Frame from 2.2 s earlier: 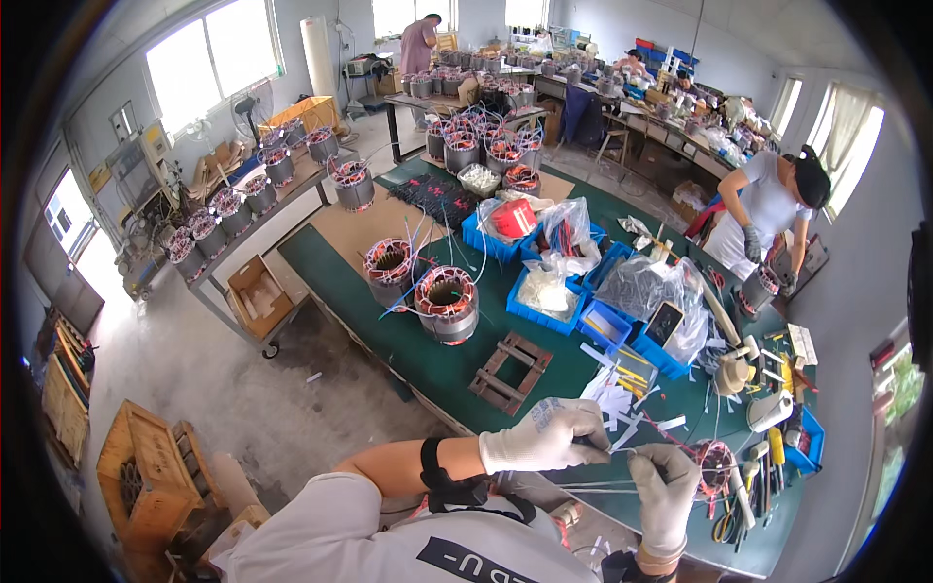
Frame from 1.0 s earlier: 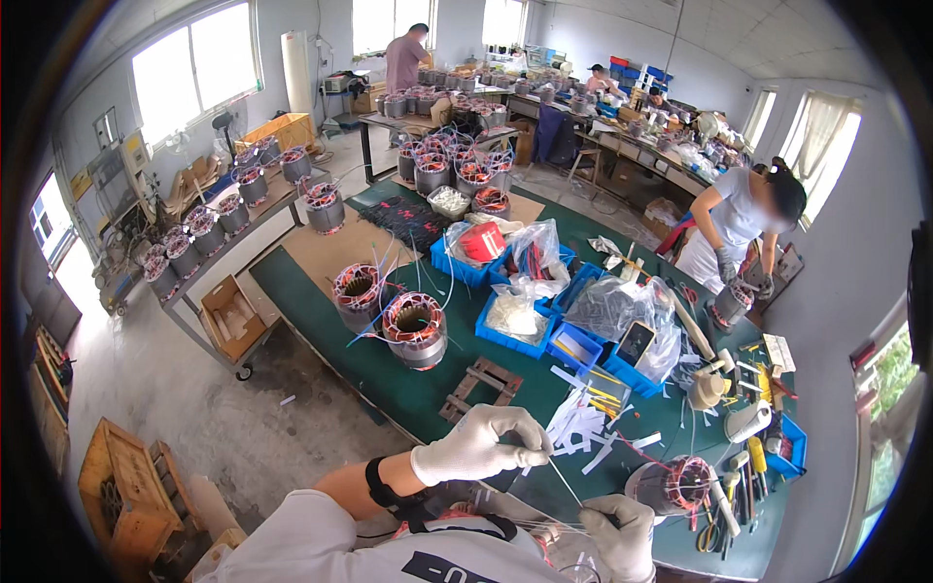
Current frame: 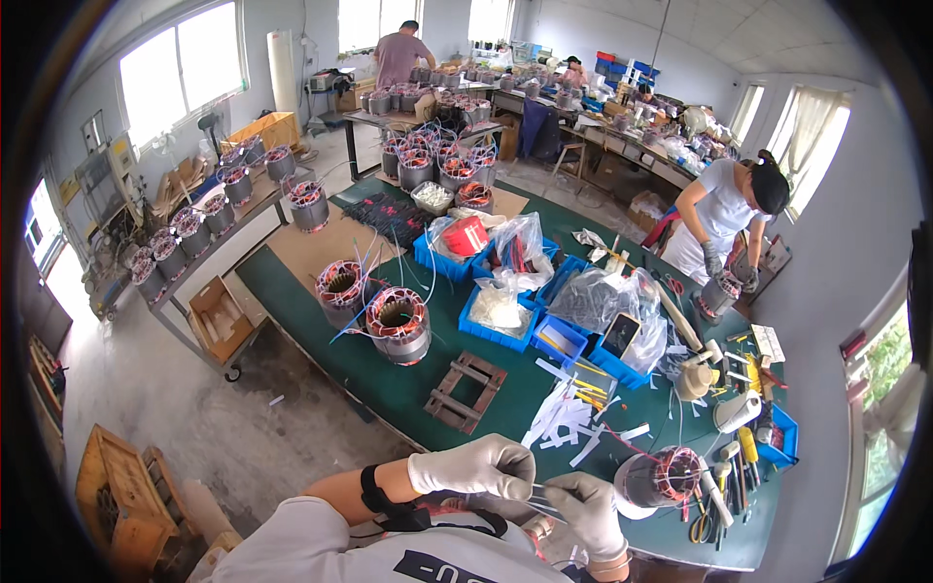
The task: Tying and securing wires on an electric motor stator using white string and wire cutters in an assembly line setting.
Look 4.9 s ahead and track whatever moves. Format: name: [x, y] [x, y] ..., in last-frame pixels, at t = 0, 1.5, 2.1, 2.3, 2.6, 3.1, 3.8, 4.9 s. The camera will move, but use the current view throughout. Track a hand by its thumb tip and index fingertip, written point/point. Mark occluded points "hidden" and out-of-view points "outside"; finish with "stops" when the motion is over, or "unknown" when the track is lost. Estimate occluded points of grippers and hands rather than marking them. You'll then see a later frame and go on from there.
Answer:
length of white string: [539, 496] [482, 461] hidden hidden hidden hidden hidden hidden
left hand: [528, 498]/[523, 493] [414, 368]/[410, 370] [566, 516]/[564, 513] [575, 514]/[573, 514] [590, 514]/[590, 515] [608, 519]/[604, 518] [585, 525]/[584, 529] [575, 530]/[567, 539]
right hand: [547, 493]/[547, 488] [732, 550]/[736, 546] [750, 553]/[756, 550] [739, 533]/[740, 532] [724, 507]/[732, 502] [678, 515]/[678, 513] [592, 541]/[595, 535] [695, 519]/[693, 522]

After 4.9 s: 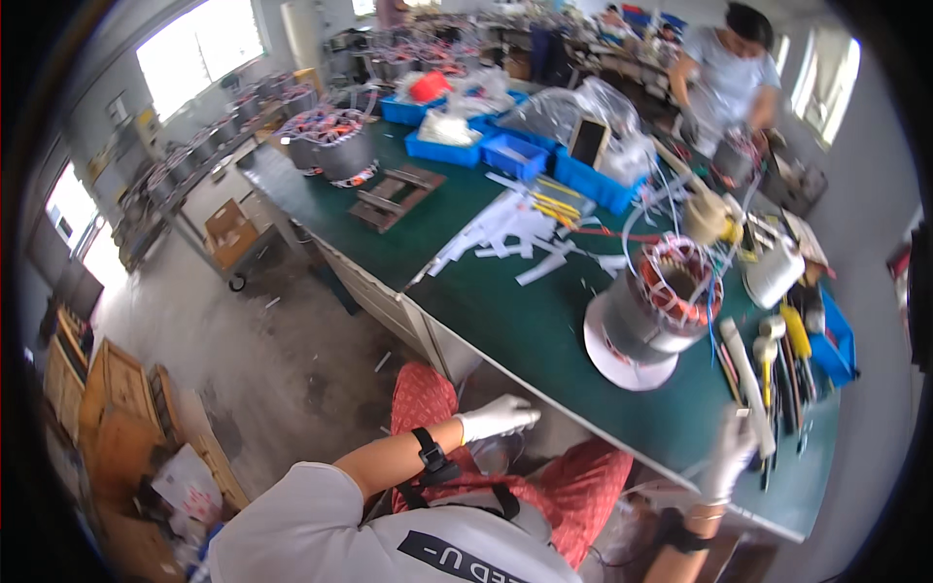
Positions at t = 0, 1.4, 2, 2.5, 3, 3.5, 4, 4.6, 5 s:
length of white string: hidden [676, 530] [656, 443] [656, 479] [679, 470] [706, 458] [717, 489] [713, 482] [728, 464]
left hand: [538, 414]/[527, 428] [578, 506]/[598, 514] [593, 402]/[608, 396] [557, 373]/[564, 374] [618, 523]/[646, 516] [608, 212]/[620, 195] [659, 273]/[652, 281] [669, 333]/[678, 312] [673, 335]/[676, 325]
right hand: [730, 412]/[726, 422] [781, 535]/[776, 519] [694, 488]/[696, 487] [745, 570]/[745, 565] unknown

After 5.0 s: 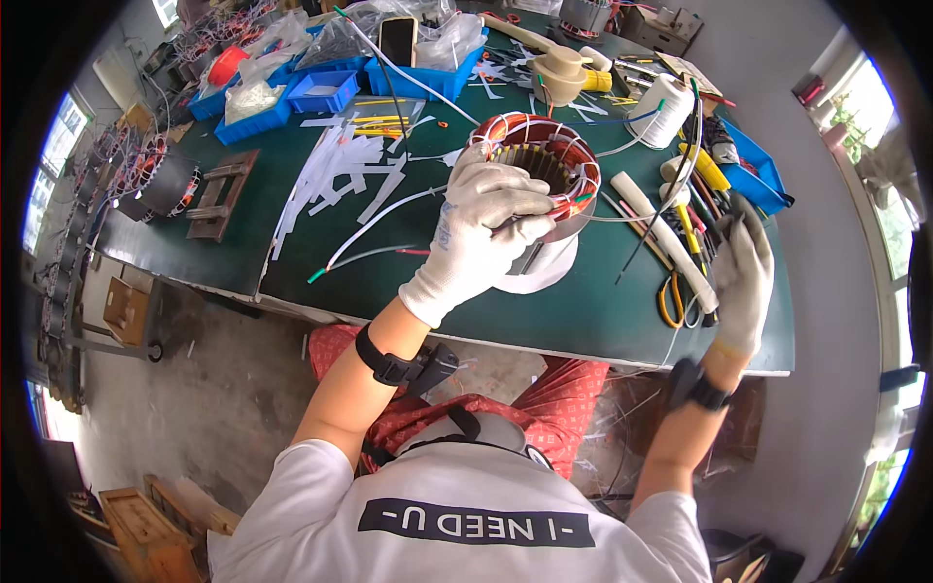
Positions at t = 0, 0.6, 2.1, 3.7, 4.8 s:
length of white string: [674, 343] [594, 326] [581, 343] hidden [646, 334]
left hand: [544, 222]/[543, 209] [545, 219]/[543, 204] [553, 302]/[542, 265] [435, 210]/[436, 190] [584, 257]/[569, 181]
right hand: [732, 225]/[726, 200] [616, 186]/[606, 182] [565, 227]/[587, 226] [426, 229]/[474, 138] [642, 263]/[633, 252]

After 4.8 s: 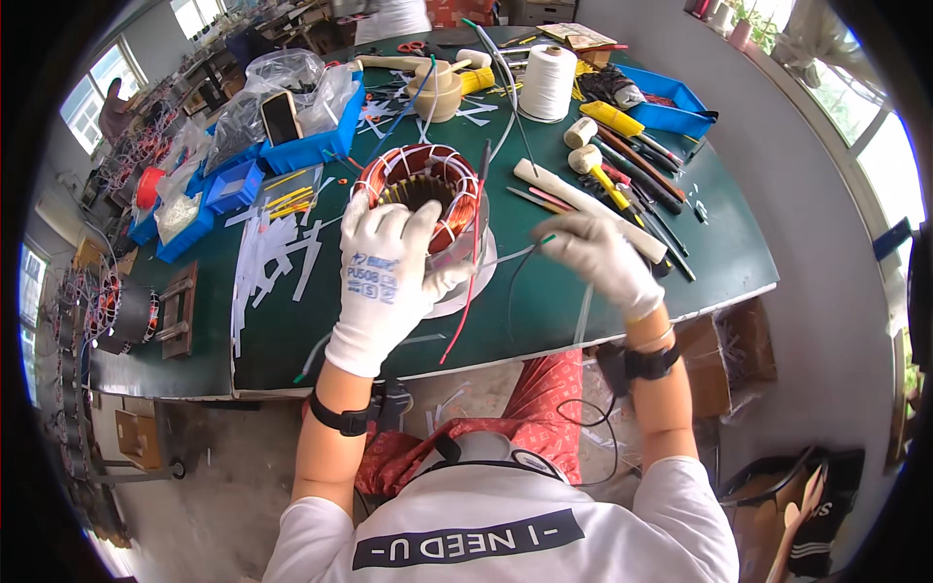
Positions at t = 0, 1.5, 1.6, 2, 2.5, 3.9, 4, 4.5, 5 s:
length of white string: [583, 313] [640, 307] [639, 306] [638, 308] [639, 317] [673, 355] [670, 352] [537, 339] [546, 356]
mallet with yellow and black handle: [604, 181] [623, 164] [623, 163] [615, 157] [627, 167] [704, 182] [705, 185] [714, 203] [714, 203]
left hand: [477, 268]/[437, 201] [467, 295]/[422, 220] [466, 294]/[422, 220] [467, 286]/[424, 221] [467, 284]/[420, 223] [460, 294]/[424, 230] [460, 297]/[428, 239] [457, 268]/[446, 267] [450, 255]/[443, 249]
right hand: [551, 246]/[543, 238] [627, 177]/[635, 166] [626, 176]/[634, 164] [616, 170]/[613, 170] [635, 182]/[640, 177] [699, 190]/[693, 184] [692, 175]/[688, 166] [540, 252]/[532, 225] [541, 244]/[526, 195]

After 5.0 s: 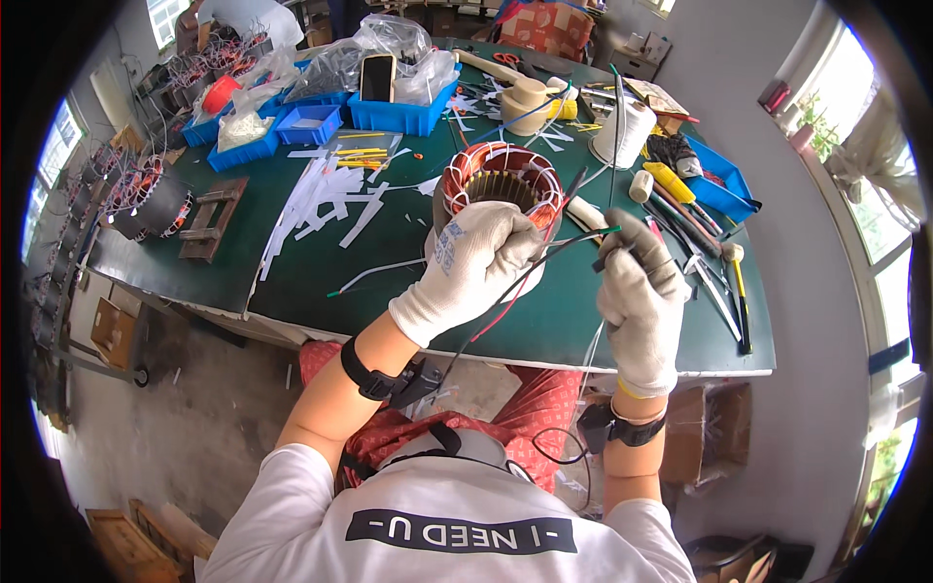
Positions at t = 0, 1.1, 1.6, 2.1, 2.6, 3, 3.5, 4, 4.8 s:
stator with copper windings and lead wires: [499, 197] [499, 197] [499, 197] [499, 197] [500, 202] [496, 205] [521, 208] [502, 202] [502, 202]
length of white string: [592, 353] hidden [611, 330] [616, 337] [636, 372] [638, 363] [622, 305] [613, 323] hidden
short black insulating sleeve: [601, 262] hidden [601, 224] [583, 266] [602, 271] [602, 271] hidden hidden hidden
left hand: [535, 243]/[526, 238] [561, 242]/[562, 231] [551, 246]/[546, 246] [557, 279]/[538, 263] [537, 255]/[525, 200] [477, 209]/[488, 197] [533, 181]/[545, 174] [554, 259]/[575, 245] [563, 264]/[582, 232]
right hand: [617, 256]/[612, 216] [652, 208]/[643, 173] [626, 216]/[618, 206] [624, 253]/[595, 241] [675, 259]/[677, 257] [683, 247]/[688, 246] [586, 125]/[575, 96] [602, 218]/[598, 205] [576, 278]/[585, 259]

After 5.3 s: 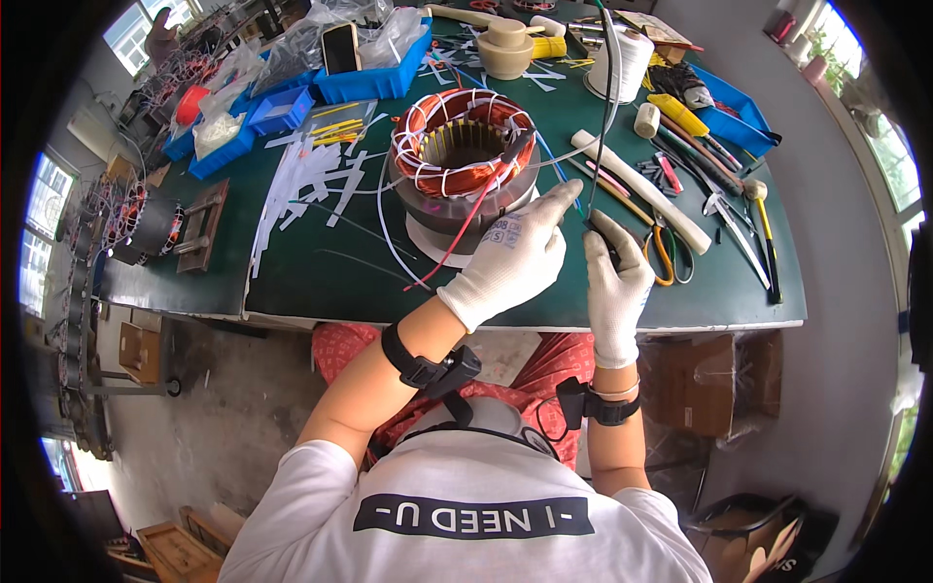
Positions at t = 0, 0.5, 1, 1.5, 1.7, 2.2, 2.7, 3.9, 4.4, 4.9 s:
stator with copper windings and lead wires: [464, 163] [464, 163] [464, 163] [474, 186] [473, 185] [462, 160] [474, 167] [465, 169] stops
length of white string: hidden hidden [592, 310] [568, 313] hidden hidden hidden hidden hidden [575, 325]
short black insulating sleeve: [595, 230] [580, 210] [579, 204] [576, 197] [576, 197] [576, 197] hidden hidden hidden hidden
left hand: [552, 229]/[574, 185] [549, 234]/[574, 183] [526, 234]/[548, 201] [473, 140]/[536, 116] [482, 142]/[522, 117] [474, 233]/[486, 184] [479, 203]/[477, 162] [470, 192]/[467, 178] [469, 191]/[469, 172] [469, 186]/[470, 170]
right hand: [593, 236]/[595, 217] [579, 216]/[584, 210] [567, 201]/[552, 230] [598, 195]/[548, 210] [521, 239]/[519, 223] [493, 224]/[500, 210] [518, 190]/[535, 166] [512, 195]/[508, 177] [502, 215]/[493, 193] [523, 187]/[480, 172]

